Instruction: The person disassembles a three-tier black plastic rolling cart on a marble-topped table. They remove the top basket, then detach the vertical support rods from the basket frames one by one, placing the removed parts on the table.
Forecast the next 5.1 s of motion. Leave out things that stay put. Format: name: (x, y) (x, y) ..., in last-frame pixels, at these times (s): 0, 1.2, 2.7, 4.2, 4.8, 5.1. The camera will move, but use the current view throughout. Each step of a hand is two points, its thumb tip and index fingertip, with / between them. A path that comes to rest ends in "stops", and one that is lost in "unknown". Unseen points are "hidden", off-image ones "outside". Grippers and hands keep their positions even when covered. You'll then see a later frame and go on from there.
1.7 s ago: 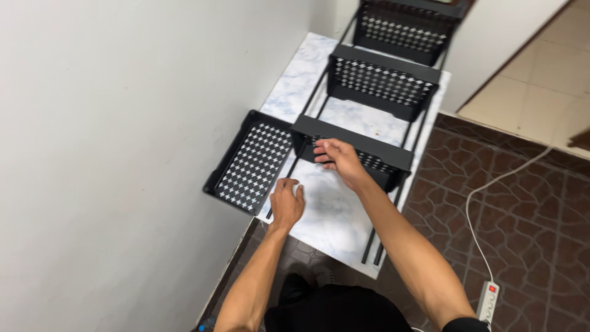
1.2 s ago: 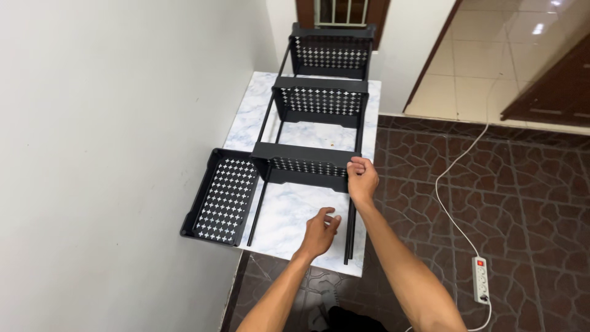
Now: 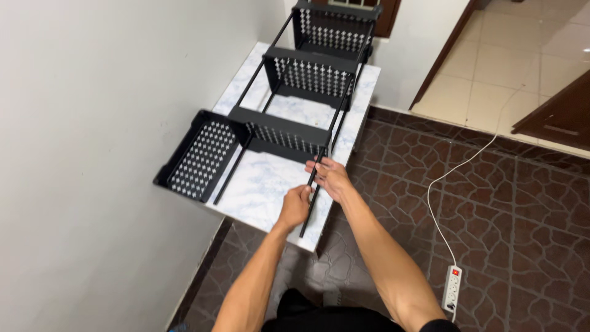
left hand: (308, 186)/(313, 192) (308, 193)/(304, 203) (301, 192)/(309, 210) (306, 200)/(301, 202) stops
right hand: (317, 164)/(317, 158) (312, 168)/(311, 169) (309, 178)/(306, 177) stops

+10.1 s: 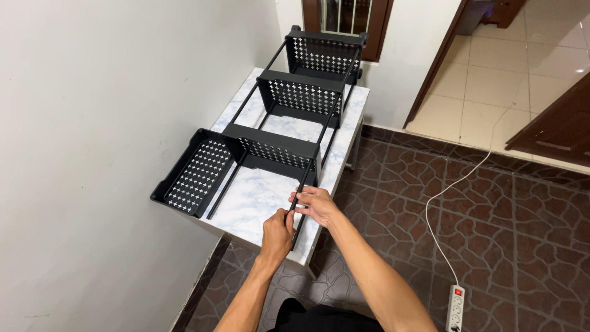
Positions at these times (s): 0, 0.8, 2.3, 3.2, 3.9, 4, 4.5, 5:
left hand: (293, 212)/(290, 219) (294, 216)/(287, 211) (293, 211)/(290, 215) (294, 212)/(292, 215) (296, 215)/(288, 217) (295, 212)/(289, 218) (295, 220)/(289, 207) (298, 203)/(297, 219)
right hand: (299, 193)/(296, 191) (299, 200)/(292, 197) (303, 190)/(307, 175) (299, 190)/(295, 188) (299, 190)/(293, 189) (300, 189)/(294, 189) (311, 180)/(311, 178) (317, 150)/(320, 136)

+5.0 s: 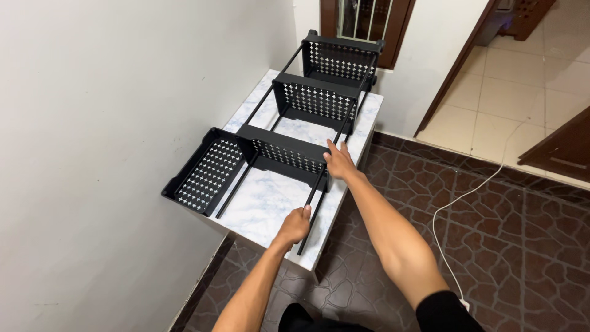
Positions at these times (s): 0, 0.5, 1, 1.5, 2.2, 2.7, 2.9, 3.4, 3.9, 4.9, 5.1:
left hand: (308, 205)/(307, 221) (321, 215)/(308, 214) (312, 196)/(308, 216) (322, 210)/(307, 206) (319, 210)/(308, 208) (316, 202)/(309, 205) (313, 205)/(310, 207) (315, 204)/(310, 206) (308, 202)/(317, 210) (309, 207)/(312, 217) (310, 209)/(309, 214)
right hand: (328, 153)/(332, 139) (324, 155)/(326, 154) (323, 152)/(324, 147) (322, 150)/(323, 144) (324, 149)/(323, 143) (325, 152)/(324, 146) stops

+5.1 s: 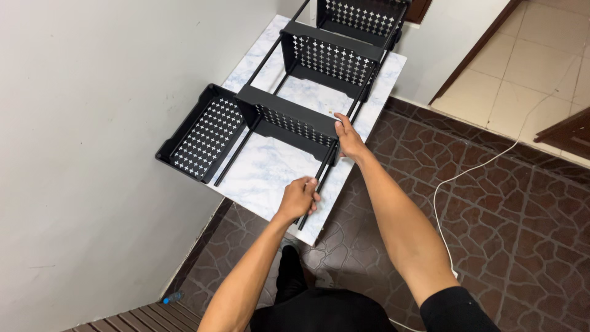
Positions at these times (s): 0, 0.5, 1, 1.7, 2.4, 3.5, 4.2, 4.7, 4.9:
right hand: (338, 120)/(335, 113) (339, 120)/(337, 113) (340, 119)/(337, 113) (342, 122)/(342, 113) (327, 151)/(321, 151) (323, 158)/(321, 156) (321, 160)/(321, 160) (325, 157)/(319, 157) (322, 155)/(322, 161)

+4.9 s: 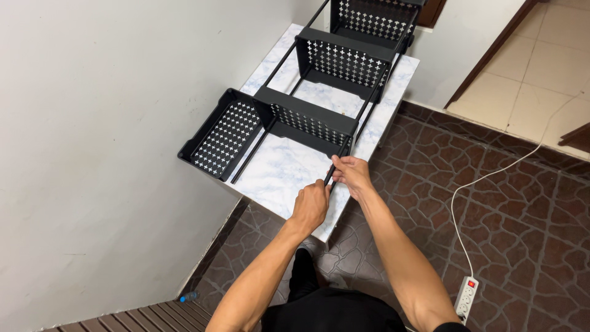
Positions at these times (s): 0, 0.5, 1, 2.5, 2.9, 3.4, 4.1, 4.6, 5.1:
black support rod: (328, 176) (330, 178) (329, 176) (309, 170) (303, 176) (281, 183) (214, 133) (215, 129) (219, 126)
left hand: (329, 187)/(321, 192) (331, 189)/(322, 193) (324, 189)/(319, 193) (273, 181)/(274, 173) (268, 185)/(271, 187) (254, 211)/(259, 220) (191, 164)/(192, 158) (202, 155)/(202, 151) (204, 153)/(206, 150)
right hand: (334, 157)/(334, 163) (336, 157)/(336, 159) (334, 153)/(334, 161) (353, 165)/(352, 155) (345, 161)/(343, 157) (305, 156)/(304, 157) (218, 136)/(217, 132) (215, 141)/(222, 138) (213, 134)/(222, 138)

